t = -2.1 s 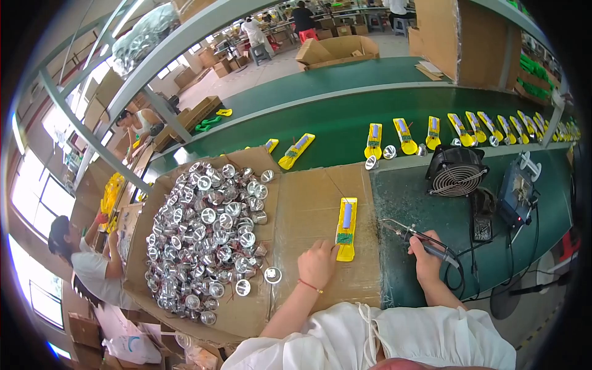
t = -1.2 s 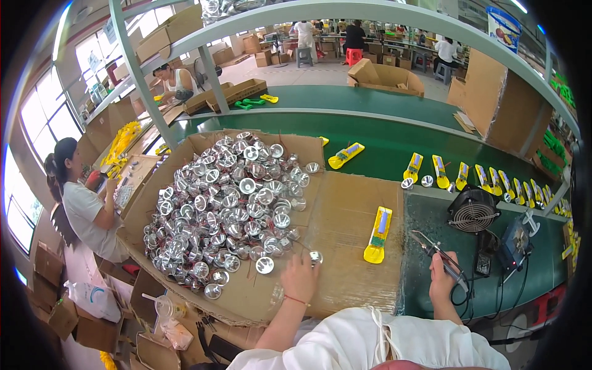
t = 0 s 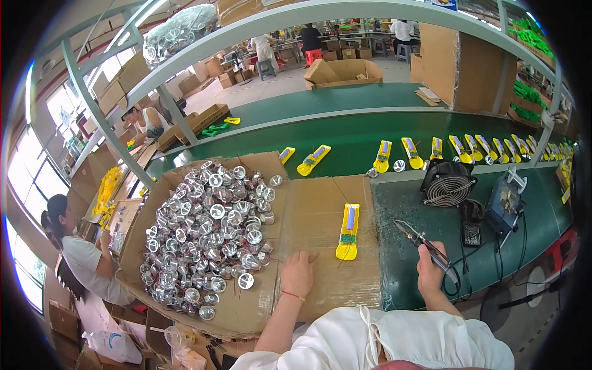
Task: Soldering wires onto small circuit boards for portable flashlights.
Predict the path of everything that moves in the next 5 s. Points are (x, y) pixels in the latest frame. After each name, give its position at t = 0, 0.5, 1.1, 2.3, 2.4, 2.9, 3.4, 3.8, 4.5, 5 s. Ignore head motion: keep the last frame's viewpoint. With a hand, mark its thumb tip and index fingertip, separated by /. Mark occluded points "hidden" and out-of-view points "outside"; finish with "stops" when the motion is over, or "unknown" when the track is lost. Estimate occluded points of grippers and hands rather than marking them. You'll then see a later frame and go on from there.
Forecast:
soldering iron with solder feeder: (433, 252) (433, 256) (431, 256) (428, 253) (429, 254) (414, 267) (402, 262) (394, 256) (398, 255) (405, 262)
left hand: (312, 261)/(308, 257) (310, 259)/(307, 258) (329, 247)/(326, 249) (337, 256)/(333, 257) (338, 257)/(334, 258) (332, 253)/(328, 255) (335, 250)/(331, 253) (339, 242)/(335, 246) stops
right hand: (423, 244)/(425, 247) (422, 249)/(425, 250) (419, 249)/(421, 250) (417, 246)/(421, 248) (418, 247)/(423, 250) (398, 265)/(403, 259) (386, 258)/(391, 256) (378, 251)/(382, 252) (383, 250)/(388, 250) (386, 254)/(391, 255)

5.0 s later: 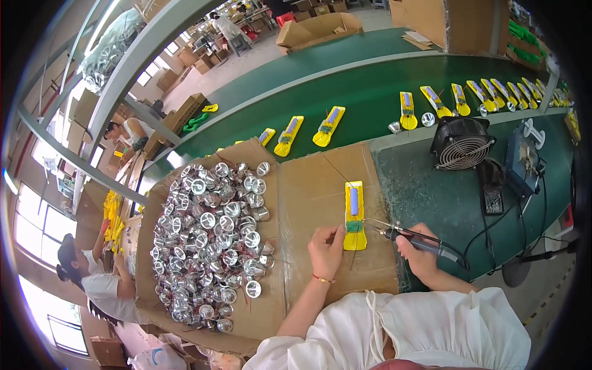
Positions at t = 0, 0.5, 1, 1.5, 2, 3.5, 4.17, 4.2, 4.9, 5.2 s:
soldering iron with solder feeder: (421, 242) (418, 241) (415, 242) (419, 242) (426, 237) (434, 229) (431, 238) (430, 240) (414, 249) (413, 249)
yellow flashlight housing with circuit board: (354, 216) (354, 216) (354, 216) (354, 216) (353, 209) (385, 137) stops
silver reflector with wires: hidden hidden hidden hidden hidden (249, 231) (334, 261) (344, 261) hidden hidden
left hand: (341, 228)/(339, 229) (348, 230)/(345, 231) (350, 233)/(347, 232) (350, 232)/(347, 233) (347, 230)/(345, 231) (268, 234)/(263, 232) (329, 239)/(323, 235) (335, 241)/(330, 237) (353, 239)/(350, 237) (355, 239)/(350, 238)
right hand: (399, 236)/(405, 236) (397, 237)/(403, 236) (396, 238)/(402, 237) (399, 235)/(405, 235) (411, 232)/(415, 231) (422, 224)/(425, 224) (414, 235)/(419, 233) (411, 238)/(416, 235) (397, 246)/(404, 244) (396, 246)/(403, 245)

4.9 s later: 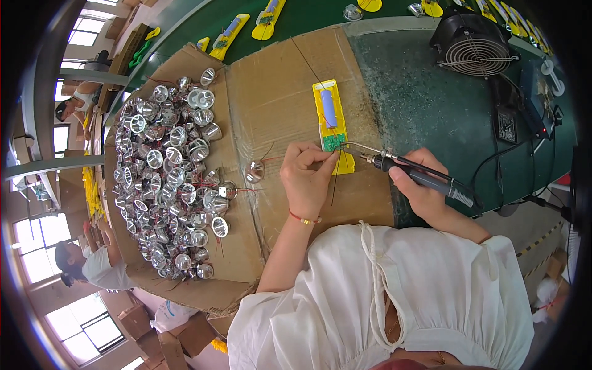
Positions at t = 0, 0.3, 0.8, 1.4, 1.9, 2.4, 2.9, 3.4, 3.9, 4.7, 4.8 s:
soldering iron with solder feeder: (414, 174) (414, 174) (421, 172) (418, 170) (410, 167) (423, 166) (445, 155) (441, 153) (444, 155) (408, 166) (407, 167)
yellow flashlight housing with circuit board: (332, 127) (332, 127) (332, 127) (332, 127) (332, 127) (332, 127) (345, 52) outside stops
yellow flashlight housing with circuit board: (268, 18) (268, 18) (268, 18) (268, 18) (268, 18) (268, 18) (268, 18) (305, 20) (330, 130) stops
silver reflector with wires: hidden hidden hidden (321, 190) (318, 187) (319, 189) (337, 98) (351, 12) stops
silver reflector with wires: (254, 171) (254, 171) (254, 171) (254, 171) (254, 171) (254, 171) hidden hidden hidden (325, 195) (325, 196)
left hand: (333, 154)/(328, 151) (334, 154)/(328, 152) (334, 152)/(327, 151) (326, 155)/(324, 157) (327, 151)/(324, 156) (326, 150)/(322, 158) (331, 80)/(326, 82) (309, 52)/(289, 38) (265, 155)/(255, 148) (327, 154)/(323, 160) (327, 154)/(323, 160)
right hand: (392, 168)/(400, 165) (390, 168)/(399, 166) (400, 167)/(407, 161) (395, 166)/(404, 163) (386, 161)/(393, 159) (400, 160)/(407, 156) (425, 144)/(431, 143) (422, 144)/(428, 144) (424, 142)/(430, 143) (384, 160)/(392, 158) (383, 161)/(392, 159)

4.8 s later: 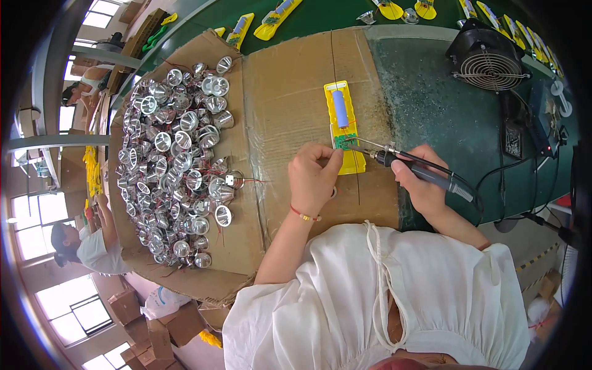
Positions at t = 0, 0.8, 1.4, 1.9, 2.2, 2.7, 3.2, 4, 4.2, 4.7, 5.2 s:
soldering iron with solder feeder: (416, 170) (433, 175) (434, 178) (426, 177) (421, 175) (468, 156) (366, 148) (364, 145) (359, 148) (458, 155) (449, 169)
yellow flashlight housing with circuit board: (344, 128) (344, 128) (344, 128) (344, 128) (344, 128) (344, 128) (344, 128) (346, 126) (344, 127) (364, 41) outside
yellow flashlight housing with circuit board: (277, 18) (277, 18) (277, 18) (277, 18) (277, 18) (277, 18) (277, 18) (277, 18) (277, 18) (277, 18) (327, 13)
silver reflector with wires: (332, 192) (329, 193) (335, 192) (341, 191) (340, 188) (339, 190) (339, 188) (342, 187) (340, 189) (364, 84) (388, 14)
left hand: (338, 152)/(333, 157) (338, 149)/(332, 155) (346, 183)/(344, 173) (340, 157)/(335, 156) (341, 154)/(337, 155) (341, 152)/(337, 153) (337, 150)/(336, 144) (336, 150)/(336, 147) (337, 155)/(337, 150) (353, 61)/(346, 65) (324, 48)/(307, 30)
right hand: (394, 162)/(402, 161) (411, 167)/(418, 164) (412, 170)/(419, 167) (404, 170)/(412, 167) (400, 168)/(408, 167) (454, 146)/(463, 135) (361, 153)/(349, 135) (355, 146)/(345, 127) (354, 149)/(342, 131) (438, 146)/(441, 130) (429, 159)/(438, 148)

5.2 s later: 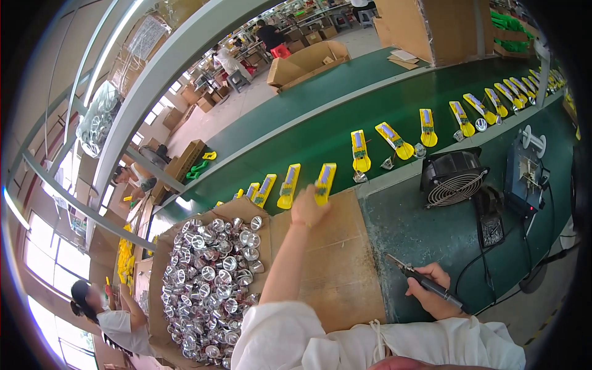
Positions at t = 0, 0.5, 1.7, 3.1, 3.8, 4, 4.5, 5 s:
soldering iron with solder feeder: (427, 282) (438, 281) (442, 277) (420, 310) (409, 300) (414, 300) (420, 299) (420, 302)
yellow flashlight housing with circuit board: (325, 183) (351, 272) stops
left hand: (330, 204)/(316, 190) (192, 239)/(172, 238) (251, 265)/(239, 248) (331, 305)/(331, 300) (350, 292)/(347, 294) (350, 292)/(348, 294) (332, 299)/(322, 288) (346, 297)/(342, 297)
right hand: (410, 280)/(416, 269) (417, 279)/(427, 271) (424, 275)/(431, 270) (401, 309)/(405, 297) (390, 299)/(396, 295) (394, 298)/(400, 294) (402, 296)/(408, 292) (402, 298)/(408, 293)

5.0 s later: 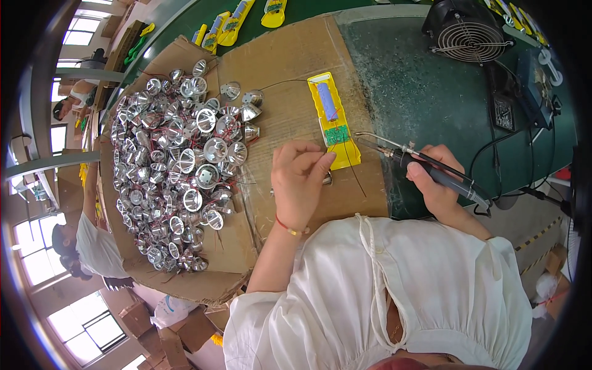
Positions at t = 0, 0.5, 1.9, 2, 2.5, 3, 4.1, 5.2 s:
soldering iron with solder feeder: (433, 172) (414, 157) (451, 144) (448, 140) (446, 131) (448, 151) (410, 143) (415, 143)
yellow flashlight housing with circuit board: (274, 12) (274, 12) outside outside (327, 98) stops
silver reflector with wires: (327, 178) (330, 181) outside stops
silver reflector with wires: hidden (276, 191) hidden hidden hidden (280, 176) hidden hidden
left hand: (329, 155)/(323, 156) (336, 152)/(333, 160) (315, 7)/(281, 3) (310, 12)/(283, 10) (332, 150)/(289, 139) (299, 171)/(279, 152) (318, 121)/(313, 128) (318, 118)/(313, 128)
right hand: (409, 162)/(415, 157) (390, 151)/(394, 147) (429, 131)/(432, 131) (435, 131)/(437, 131) (432, 124)/(432, 124) (426, 137)/(429, 135) (385, 140)/(389, 129) (391, 134)/(399, 129)

